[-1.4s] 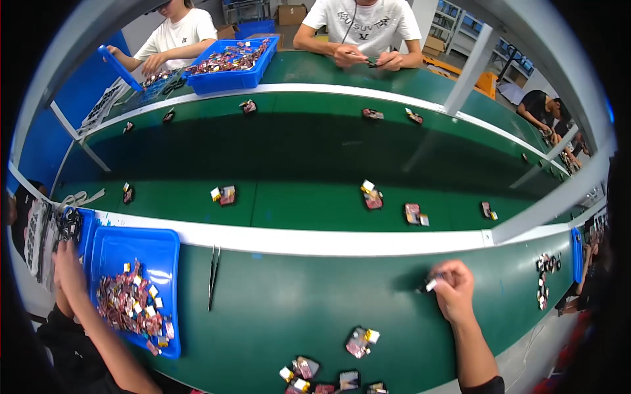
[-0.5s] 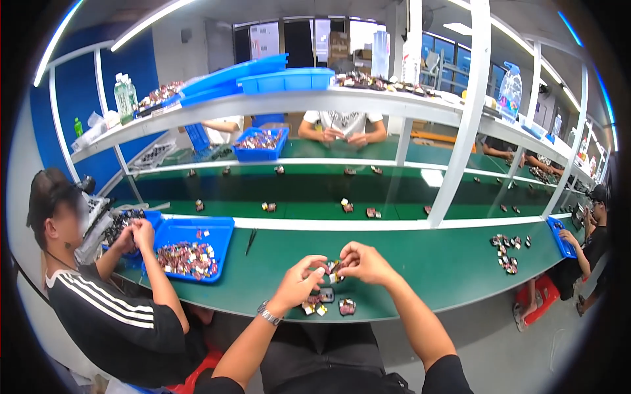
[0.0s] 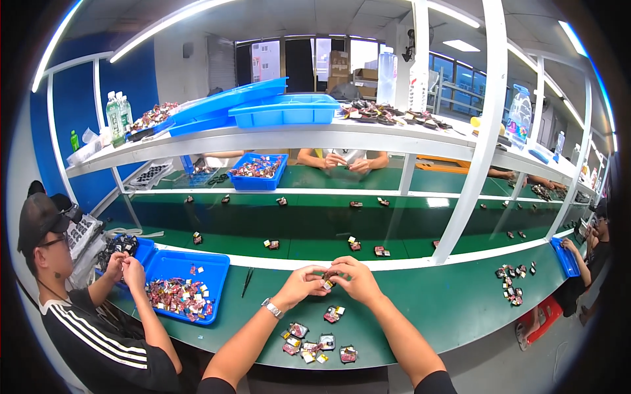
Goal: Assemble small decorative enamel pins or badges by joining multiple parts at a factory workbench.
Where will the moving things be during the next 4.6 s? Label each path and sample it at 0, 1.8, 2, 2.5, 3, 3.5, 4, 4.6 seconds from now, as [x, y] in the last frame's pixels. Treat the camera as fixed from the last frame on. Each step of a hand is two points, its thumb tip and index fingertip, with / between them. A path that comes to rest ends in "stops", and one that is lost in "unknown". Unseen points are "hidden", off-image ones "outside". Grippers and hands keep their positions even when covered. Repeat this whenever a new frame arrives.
small black casing with red circuit board: [328, 280] [325, 269] [322, 269] [323, 268] [318, 270] [319, 270] [319, 269] [321, 274]
left hand: [324, 284]/[329, 270] [320, 288]/[325, 281] stops
right hand: [333, 281]/[332, 272] [326, 295]/[324, 288] [325, 293]/[322, 286] [325, 292]/[322, 284] [329, 289]/[326, 282] stops

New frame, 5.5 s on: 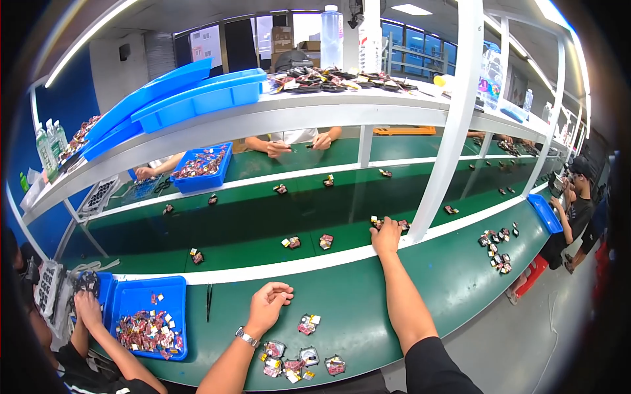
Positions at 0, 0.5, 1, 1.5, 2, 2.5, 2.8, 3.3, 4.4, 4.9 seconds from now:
black casing with red board and yellow battery: [378, 224] [265, 311] [244, 313] [240, 311] [239, 312] [243, 316] [246, 322] [247, 326] [254, 317] [254, 316]
right hand: [373, 231]/[385, 218] [317, 290]/[305, 263] [299, 294]/[295, 278] [297, 293]/[290, 285] [299, 297]/[292, 290] [298, 301]/[295, 296] [297, 302]/[293, 298] [295, 301]/[291, 297] [288, 302]/[284, 296] [288, 302]/[283, 297]

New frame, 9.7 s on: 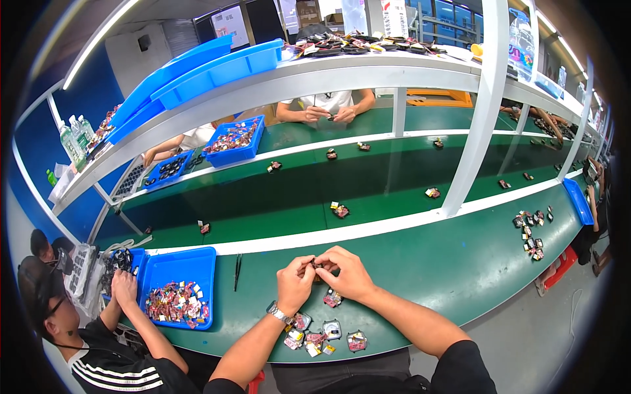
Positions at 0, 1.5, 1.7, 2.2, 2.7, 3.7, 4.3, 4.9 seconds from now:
black casing with red board and yellow battery: [432, 193] [432, 193] [403, 206] [330, 235] [336, 267] stops
black casing with red board and yellow battery: [340, 210] [340, 210] [340, 210] [340, 210] [322, 228] hidden hidden hidden
left hand: [310, 264]/[312, 259] [304, 258]/[305, 252] [312, 262]/[315, 254] [309, 261]/[313, 254] [305, 256]/[308, 246] [307, 262]/[310, 251] [310, 265]/[314, 261] [313, 269]/[316, 267]
right hand: [319, 271]/[318, 262] [408, 184]/[414, 175] [437, 188]/[444, 184] [373, 235]/[377, 220] [360, 228]/[364, 217] [322, 263]/[313, 254] [324, 270]/[321, 263] [323, 271]/[322, 264]

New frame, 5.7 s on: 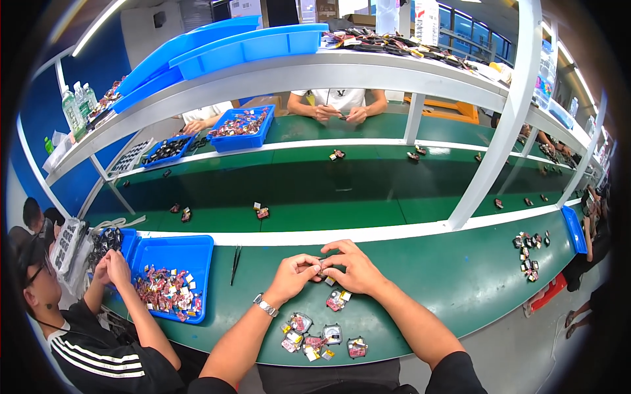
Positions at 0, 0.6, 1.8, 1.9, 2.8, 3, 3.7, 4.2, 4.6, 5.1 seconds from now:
left hand: [318, 268]/[321, 264] [315, 266]/[320, 254] [310, 265]/[315, 256] [310, 265]/[315, 256] [313, 261]/[319, 252] stops
right hand: [328, 273]/[325, 267] [325, 269]/[323, 263] [323, 270]/[318, 264] [322, 271]/[318, 264] [328, 264]/[326, 256] stops

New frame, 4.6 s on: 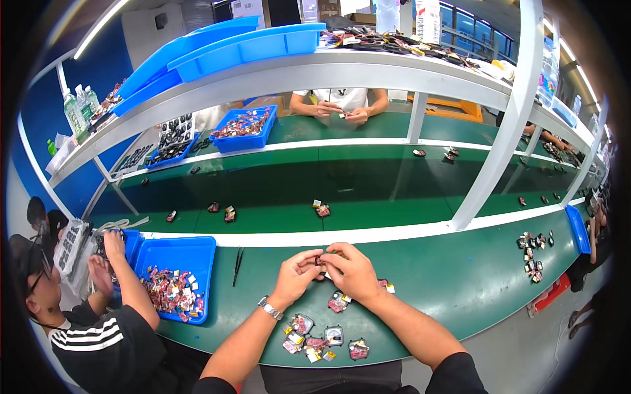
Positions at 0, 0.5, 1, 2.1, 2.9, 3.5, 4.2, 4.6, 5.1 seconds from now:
left hand: [320, 268]/[322, 252] [317, 265]/[322, 253] [317, 263]/[319, 257] [319, 269]/[325, 267] [318, 269]/[322, 267] [318, 268]/[322, 266] [317, 266]/[321, 254] [315, 265]/[318, 254] [312, 265]/[314, 255]
right hand: [329, 263]/[327, 257] [328, 267]/[326, 259] [330, 266]/[326, 257] [333, 276]/[332, 268] [330, 270]/[328, 265] [330, 272]/[328, 267] [326, 270]/[325, 264] [324, 271]/[321, 265] [322, 271]/[317, 263]

